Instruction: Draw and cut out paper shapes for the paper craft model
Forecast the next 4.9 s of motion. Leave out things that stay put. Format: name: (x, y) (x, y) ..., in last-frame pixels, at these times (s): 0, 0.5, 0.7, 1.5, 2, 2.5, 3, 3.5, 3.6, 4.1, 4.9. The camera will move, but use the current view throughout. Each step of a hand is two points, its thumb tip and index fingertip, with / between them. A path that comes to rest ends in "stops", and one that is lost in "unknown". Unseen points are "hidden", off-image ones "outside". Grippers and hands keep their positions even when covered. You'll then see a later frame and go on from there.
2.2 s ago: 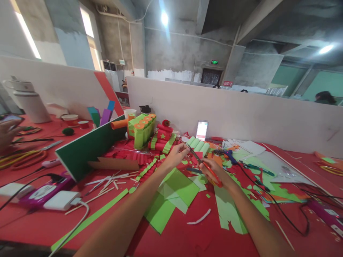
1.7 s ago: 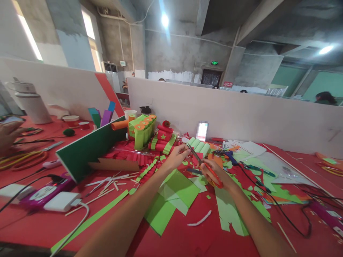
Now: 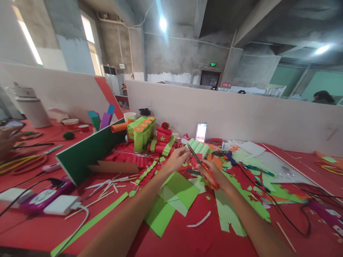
red and yellow handled scissors: (203, 168) (206, 165) (205, 179) (206, 189) stops
red paper piece: (193, 163) (193, 163) (193, 163) (193, 163) (193, 163) (193, 163) (193, 163) (193, 163) (193, 163) (193, 163) (192, 177)
small green paper cutout: (188, 149) (191, 152) (191, 152) (199, 167) (199, 166) (200, 167) (201, 167) (199, 166) (199, 166) hidden hidden
left hand: (191, 153)/(189, 158) (192, 153)/(193, 158) (193, 152)/(193, 157) (201, 168)/(198, 173) (201, 167)/(198, 173) (200, 168)/(198, 174) (204, 169)/(204, 168) (201, 167)/(198, 169) (201, 167)/(198, 169) (186, 165)/(185, 166) (174, 169)/(175, 169)
right hand: (196, 166)/(199, 170) (202, 167)/(202, 162) (205, 183)/(200, 175) (201, 167)/(200, 169) (202, 165)/(201, 168) (201, 169)/(201, 170) (202, 168)/(200, 170) (201, 169)/(200, 169) (200, 169)/(200, 170) (204, 163)/(204, 162) (195, 171)/(193, 171)

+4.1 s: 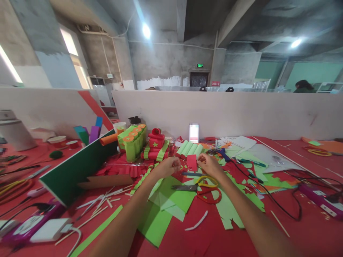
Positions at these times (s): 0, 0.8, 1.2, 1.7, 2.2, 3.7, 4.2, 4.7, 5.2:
red and yellow handled scissors: (200, 189) (200, 189) (200, 189) (203, 195) (216, 186) (233, 186) stops
red paper piece: (192, 163) (187, 179) (184, 183) (176, 187) (176, 187) (184, 194) stops
blue pen: (192, 174) (192, 174) (192, 174) (192, 174) (192, 174) (188, 159) (188, 160) (192, 155) (190, 156)
left hand: (180, 168)/(179, 169) (169, 174)/(170, 174) (183, 177)/(179, 178) (172, 187)/(171, 186) (172, 187)/(171, 185) (179, 182)/(181, 176) (179, 196)/(180, 185) (177, 192)/(181, 190) (178, 199)/(182, 187)
right hand: (198, 163)/(198, 162) (189, 173)/(187, 173) (185, 175)/(184, 174) (193, 194)/(191, 188) (203, 181)/(200, 178) (191, 163)/(191, 165) (192, 163)/(191, 163) (195, 158)/(195, 158) (194, 158)/(194, 161)

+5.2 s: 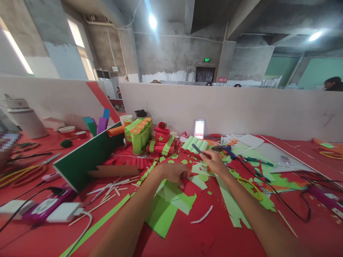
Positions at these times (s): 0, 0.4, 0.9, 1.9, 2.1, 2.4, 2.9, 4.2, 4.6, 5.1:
red paper piece: (191, 188) (190, 184) (189, 176) (183, 174) stops
blue pen: (199, 150) (199, 150) (198, 159) (191, 166) stops
left hand: (183, 192)/(187, 181) (183, 182)/(185, 178) (186, 180)/(183, 181) (178, 186)/(168, 184) (182, 187)/(171, 186) stops
right hand: (200, 154)/(199, 156) (200, 154)/(200, 156) (192, 162)/(192, 163) (187, 169)/(186, 170) (187, 169)/(187, 170) (187, 170)/(187, 171) (187, 171)/(187, 173) (187, 170)/(185, 172) (189, 172)/(188, 173) (188, 170)/(188, 171)

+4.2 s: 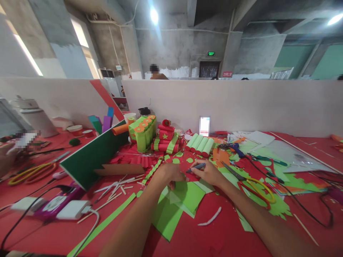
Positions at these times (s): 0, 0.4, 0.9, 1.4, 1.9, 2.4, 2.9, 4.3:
blue pen: (197, 167) (199, 167) (199, 166) (200, 166) (206, 159) (212, 164) (214, 155) (207, 156)
left hand: (189, 185)/(177, 186) (189, 185)/(178, 187) (189, 185)/(178, 186) (189, 185)/(178, 187) (190, 185)/(180, 186) (182, 160)/(177, 163) (196, 164)/(195, 162) (198, 161)/(199, 160)
right hand: (193, 169)/(191, 171) (195, 170)/(194, 172) (194, 169)/(194, 170) (195, 170)/(195, 171) (198, 160)/(196, 160) (210, 169)/(205, 166) (204, 161)/(205, 157) (203, 155)/(199, 157)

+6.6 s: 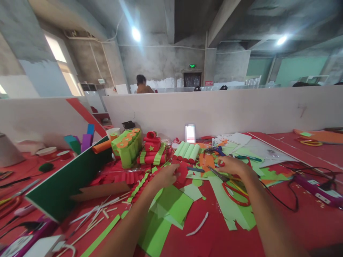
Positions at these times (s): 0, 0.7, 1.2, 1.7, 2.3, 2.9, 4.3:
red and yellow handled scissors: (227, 183) (226, 183) (218, 173) (196, 159) (191, 165) (191, 159) (188, 169)
red paper piece: (181, 173) (178, 157) (173, 155) (181, 159) (182, 172) (180, 166) (175, 160)
left hand: (178, 175)/(176, 176) (181, 160)/(178, 161) (179, 157)/(176, 158) (187, 163)/(184, 159) (191, 168)/(183, 172) (185, 160)/(183, 163) (180, 156)/(179, 156)
right hand: (219, 171)/(219, 167) (234, 190)/(226, 180) (225, 176)/(219, 169) (195, 158)/(196, 151) (189, 168)/(190, 160) (190, 162)/(191, 156) (187, 169)/(187, 171)

